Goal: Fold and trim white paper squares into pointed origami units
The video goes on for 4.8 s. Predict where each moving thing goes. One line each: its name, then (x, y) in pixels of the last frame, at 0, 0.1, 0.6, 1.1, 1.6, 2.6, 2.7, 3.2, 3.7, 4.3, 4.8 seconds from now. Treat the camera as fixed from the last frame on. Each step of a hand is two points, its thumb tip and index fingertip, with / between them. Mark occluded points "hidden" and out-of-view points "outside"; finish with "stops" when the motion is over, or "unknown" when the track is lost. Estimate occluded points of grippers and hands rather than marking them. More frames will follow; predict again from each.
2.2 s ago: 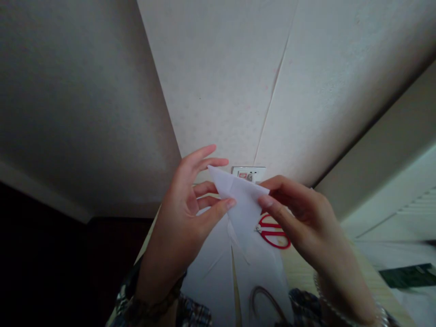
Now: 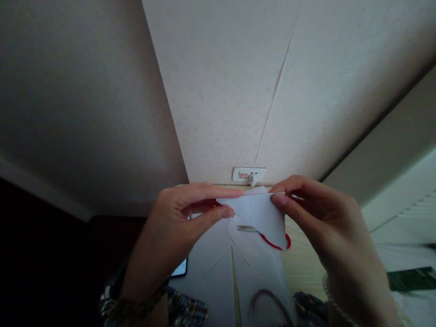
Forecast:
folded white origami paper: (261, 213) (261, 213) (254, 212) (251, 217) (262, 218) (269, 229) stops
left hand: (231, 207)/(244, 195) (234, 207)/(246, 197) (230, 202)/(240, 193) (241, 204)/(247, 208) (238, 209)/(249, 202) (239, 217)/(261, 207) (239, 216)/(259, 209) (240, 215)/(256, 207) (236, 208)/(257, 207) (240, 202)/(254, 201) (233, 201)/(245, 202)
right hand: (270, 195)/(273, 206) (270, 195)/(274, 206) (260, 200)/(259, 205) (256, 207)/(257, 213) (264, 201)/(264, 210) (255, 205)/(257, 217) (255, 205)/(257, 217) (256, 205)/(259, 220) (258, 207)/(258, 220) (257, 204)/(259, 215) (255, 206)/(256, 218)

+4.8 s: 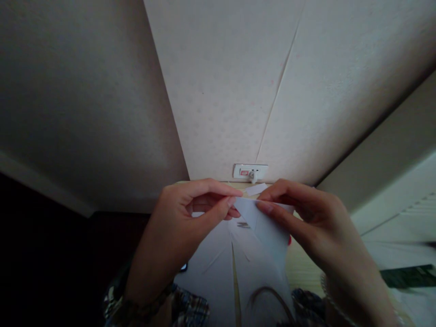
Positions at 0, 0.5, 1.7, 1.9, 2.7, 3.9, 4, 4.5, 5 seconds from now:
folded white origami paper: (268, 223) (260, 214) (245, 189) (244, 186) (247, 185) (244, 203) (243, 202) (247, 209) (252, 203)
left hand: (233, 197)/(245, 199) (228, 192)/(235, 192) (238, 195)/(239, 176) (239, 195)/(237, 178) (233, 196)/(238, 185) (231, 181)/(231, 178) (229, 179)/(229, 176) (243, 206)/(254, 202) (239, 203)/(252, 203)
right hand: (256, 203)/(256, 214) (258, 200)/(258, 208) (279, 193)/(260, 193) (277, 187)/(267, 177) (262, 196)/(269, 194) (261, 197)/(260, 208) (261, 199)/(258, 207) (261, 197)/(256, 202) (265, 193)/(263, 203)

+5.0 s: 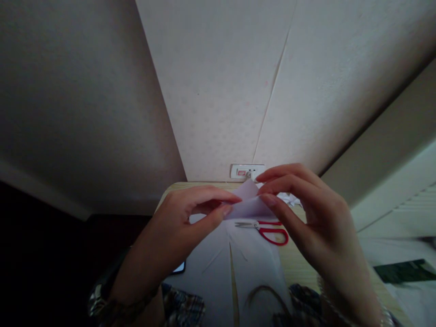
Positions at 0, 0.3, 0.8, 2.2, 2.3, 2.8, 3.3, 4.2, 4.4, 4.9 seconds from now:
folded white origami paper: (248, 203) (245, 199) (240, 192) (260, 202) (260, 199) (249, 206) (247, 197) (238, 200) (241, 197) (244, 193)
left hand: (235, 203)/(247, 203) (232, 201)/(247, 198) (223, 197)/(233, 196) (237, 195)/(238, 193) (235, 191)/(239, 193) (229, 195)/(233, 202) (225, 190)/(225, 202) (217, 186)/(217, 195) (218, 186)/(219, 194) (223, 191)/(224, 183)
right hand: (260, 193)/(258, 203) (265, 191)/(260, 189) (260, 201)/(265, 199) (286, 192)/(285, 204) (285, 189)/(284, 199) (278, 191)/(278, 203) (283, 186)/(277, 201) (272, 198)/(266, 197) (275, 196)/(270, 193) (275, 193)/(272, 187)

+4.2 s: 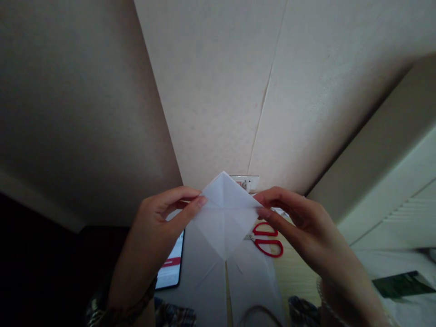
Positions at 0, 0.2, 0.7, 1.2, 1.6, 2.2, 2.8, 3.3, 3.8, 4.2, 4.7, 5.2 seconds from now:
folded white origami paper: (225, 212) (228, 209) (230, 205) (229, 203) (232, 209) (228, 212) (227, 216) (220, 205) (231, 204) (231, 205) (226, 205) (227, 209)
left hand: (207, 198)/(207, 207) (208, 199)/(209, 206) (213, 203)/(213, 196) (211, 205)/(214, 206) (208, 200)/(211, 210) (209, 204)/(208, 216) (214, 206)/(217, 199) (214, 197)/(211, 208) (228, 199)/(224, 199) (231, 204)/(222, 191) (226, 199)/(216, 184) (228, 199)/(218, 179)
right hand: (254, 209)/(249, 209) (256, 207)/(252, 205) (257, 204)/(255, 200) (253, 202)/(255, 206) (258, 198)/(260, 207) (253, 199)/(256, 212) (249, 199)/(251, 211) (253, 199)/(260, 201) (243, 203)/(247, 206) (240, 204)/(243, 212) (245, 208)/(244, 209) (245, 214)/(243, 216)

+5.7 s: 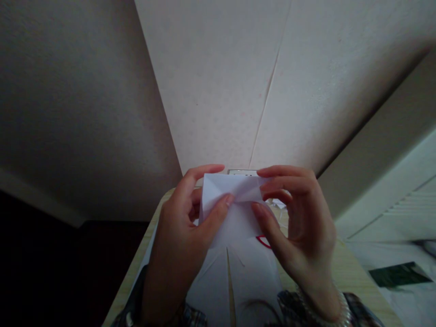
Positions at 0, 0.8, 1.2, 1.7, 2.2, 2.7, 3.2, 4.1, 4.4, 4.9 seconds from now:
folded white origami paper: (234, 205) (245, 187) (240, 194) (239, 197) (243, 208) (242, 213) (241, 219) (249, 224) (250, 224) (249, 239)
left hand: (231, 191)/(223, 170) (231, 196)/(217, 186) (220, 188)/(221, 185) (225, 190)/(233, 191) (233, 200)/(241, 203) (235, 199)/(236, 182) (230, 199)/(229, 200) (236, 202)/(238, 205) (242, 209)/(247, 217) (241, 214)/(246, 212)
right hand: (253, 204)/(259, 195) (264, 188)/(264, 191) (262, 193)/(251, 201) (249, 200)/(244, 192) (240, 202)/(241, 202) (239, 204)/(237, 208) (245, 202)/(240, 208) (261, 209)/(266, 212) (255, 206)/(260, 212) (247, 211)/(251, 211)

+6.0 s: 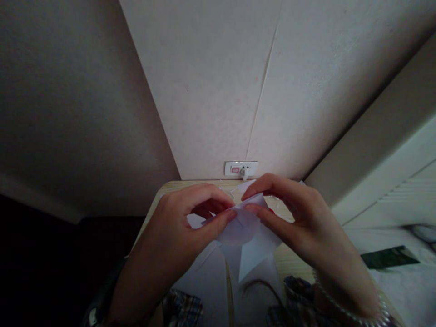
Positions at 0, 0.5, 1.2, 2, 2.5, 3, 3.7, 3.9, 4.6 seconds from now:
folded white origami paper: (245, 234) (246, 244) (247, 248) (249, 233) (250, 228) (255, 223) (254, 220) (254, 219) (253, 228)
left hand: (236, 210)/(240, 216) (237, 214)/(236, 194) (237, 214)/(242, 209) (235, 206)/(236, 214) (232, 205)/(231, 214) (245, 219)/(244, 209) (234, 211)/(241, 205) (239, 211)/(246, 210) (239, 212)/(244, 214)
right hand: (243, 204)/(245, 206) (243, 223)/(232, 211) (240, 222)/(251, 219) (257, 196)/(246, 198) (233, 219)/(234, 185) (240, 210)/(246, 193) (244, 209)/(254, 201) (245, 212)/(253, 201) (239, 205)/(253, 210)

